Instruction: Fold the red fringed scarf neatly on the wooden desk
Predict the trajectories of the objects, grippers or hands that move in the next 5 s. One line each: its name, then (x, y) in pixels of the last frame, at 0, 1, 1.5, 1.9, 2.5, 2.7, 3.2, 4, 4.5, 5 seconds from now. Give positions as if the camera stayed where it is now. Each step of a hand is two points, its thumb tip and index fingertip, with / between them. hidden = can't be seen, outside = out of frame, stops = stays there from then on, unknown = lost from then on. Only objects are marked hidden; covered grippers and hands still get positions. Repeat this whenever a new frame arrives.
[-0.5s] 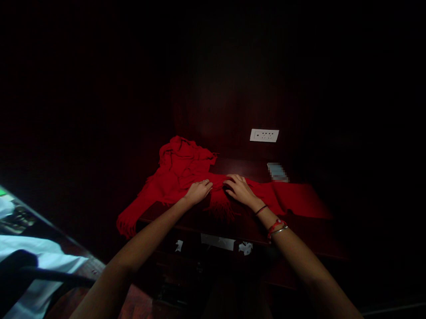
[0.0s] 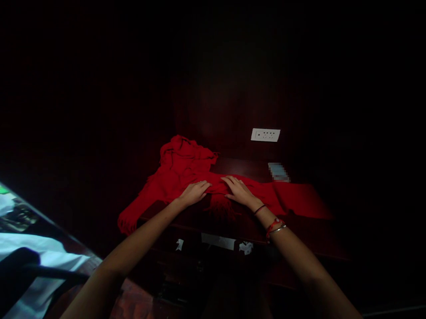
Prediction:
red fringed scarf: (213, 185) (213, 185) (216, 190) (218, 191) (219, 193) (220, 195) (219, 194) (218, 190) (218, 190) (217, 183)
left hand: (207, 192)/(211, 186) (204, 192)/(209, 188) (228, 180)/(225, 175) (228, 184)/(225, 177) (229, 183)/(227, 177) (233, 185)/(231, 177) (236, 191)/(239, 184) (232, 185)/(236, 180) (230, 183)/(236, 177) (197, 161)/(198, 155)
right hand: (227, 192)/(222, 180) (244, 193)/(239, 180) (247, 181)/(244, 182) (245, 185)/(242, 183) (246, 187)/(243, 185) (246, 186)/(243, 187) (244, 187)/(243, 187) (249, 188)/(247, 181) (259, 180)/(255, 175) (255, 183)/(254, 173)

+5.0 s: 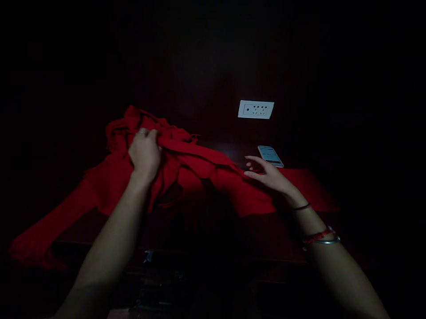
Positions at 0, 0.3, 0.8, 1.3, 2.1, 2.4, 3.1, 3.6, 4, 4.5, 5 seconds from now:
red fringed scarf: (193, 175) (196, 183) (200, 181) (208, 174) (197, 172) (194, 177) (195, 180) (197, 181) (201, 179) (194, 181) (200, 177)
left hand: (158, 144)/(161, 135) (197, 166)/(211, 156) (235, 166)/(233, 169) (256, 131)/(262, 123) (208, 136)/(215, 137) (207, 143)/(215, 144) (217, 144)/(221, 144) (224, 144)/(228, 138) (238, 145)/(241, 135) (291, 163)/(294, 147) (303, 135)/(310, 134)
right hand: (245, 172)/(243, 158) (245, 189)/(238, 175) (248, 189)/(244, 170) (261, 174)/(277, 151) (235, 178)/(227, 160) (226, 176)/(214, 165) (231, 175)/(219, 164) (253, 173)/(240, 156) (261, 186)/(245, 175) (327, 190)/(311, 178) (343, 191)/(333, 177)

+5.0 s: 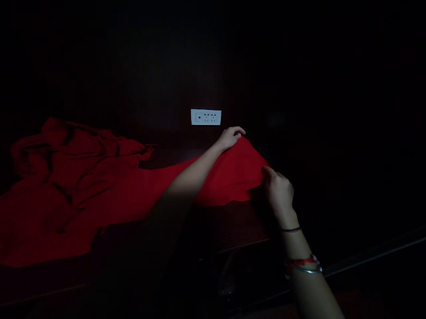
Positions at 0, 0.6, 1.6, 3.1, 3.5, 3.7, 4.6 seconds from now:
left hand: (240, 137)/(246, 136) (199, 205)/(209, 186) (165, 209)/(175, 210) (202, 174)/(200, 168) (198, 176)/(198, 175) (200, 179)/(200, 178) (201, 172)/(204, 171)
right hand: (269, 178)/(263, 168) (264, 184)/(259, 184) (274, 199)/(271, 203) (236, 169)/(234, 167) (242, 171)/(239, 171) (238, 167)/(236, 168) (249, 169)/(246, 168)

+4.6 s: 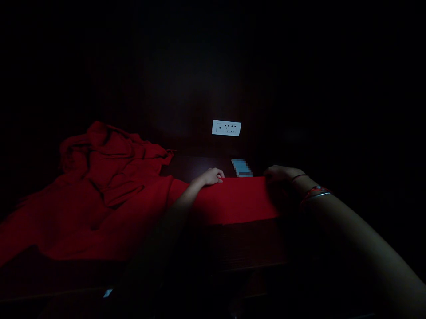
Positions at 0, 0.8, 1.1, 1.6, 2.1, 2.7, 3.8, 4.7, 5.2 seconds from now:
red fringed scarf: (173, 195) (173, 197) (172, 199) (173, 199) (171, 200) (171, 200) (173, 198) (165, 204) (163, 205)
left hand: (222, 182)/(224, 181) (214, 184)/(215, 180) (238, 196)/(231, 184) (225, 204)/(218, 190) (226, 208)/(224, 192) (228, 214)/(226, 198) (220, 217)/(215, 194) (150, 196)/(147, 185) (160, 197)/(163, 190)
right hand: (269, 182)/(265, 181) (266, 179)/(264, 177) (249, 180)/(251, 172) (240, 191)/(245, 182) (240, 194)/(244, 183) (265, 197)/(271, 189) unknown

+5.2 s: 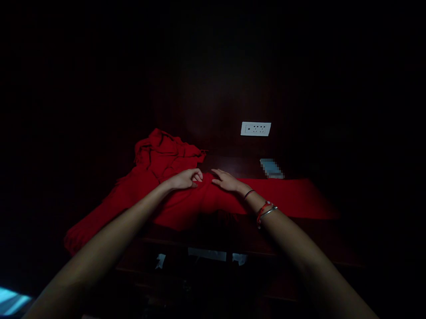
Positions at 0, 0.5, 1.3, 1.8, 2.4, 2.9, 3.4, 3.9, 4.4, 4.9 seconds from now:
red fringed scarf: (201, 193) (198, 190) (193, 187) (198, 187) (202, 186) stops
left hand: (199, 186)/(201, 180) (183, 194)/(185, 190) (150, 152)/(149, 149) (204, 207)/(219, 198) (216, 188)/(217, 188) (223, 200)/(222, 196) (223, 199)/(220, 198) (224, 191)/(222, 191) (227, 194)/(224, 196) (225, 200)/(226, 199)
right hand: (212, 181)/(210, 170) (223, 174)/(223, 172) (232, 165)/(231, 159) (236, 211)/(227, 194) (238, 199)/(233, 193) (237, 199)/(236, 198) (246, 209)/(243, 194) (246, 195)/(244, 193) (246, 196)/(245, 199) (238, 198)/(236, 199)

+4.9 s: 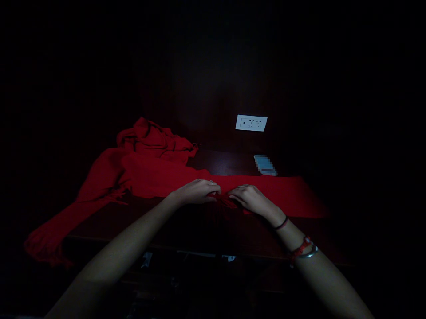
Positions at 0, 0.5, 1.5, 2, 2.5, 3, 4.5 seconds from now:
left hand: (216, 198)/(217, 197) (212, 203)/(222, 195) (207, 192)/(207, 191) (206, 185)/(205, 185) (207, 185)/(204, 187) (194, 200)/(192, 198) (206, 191)/(214, 180)
right hand: (230, 197)/(227, 198) (229, 196)/(229, 198) (233, 188)/(234, 191) (224, 192)/(225, 193) (219, 194)/(220, 187) (218, 201)/(220, 201) (221, 206)/(220, 209)

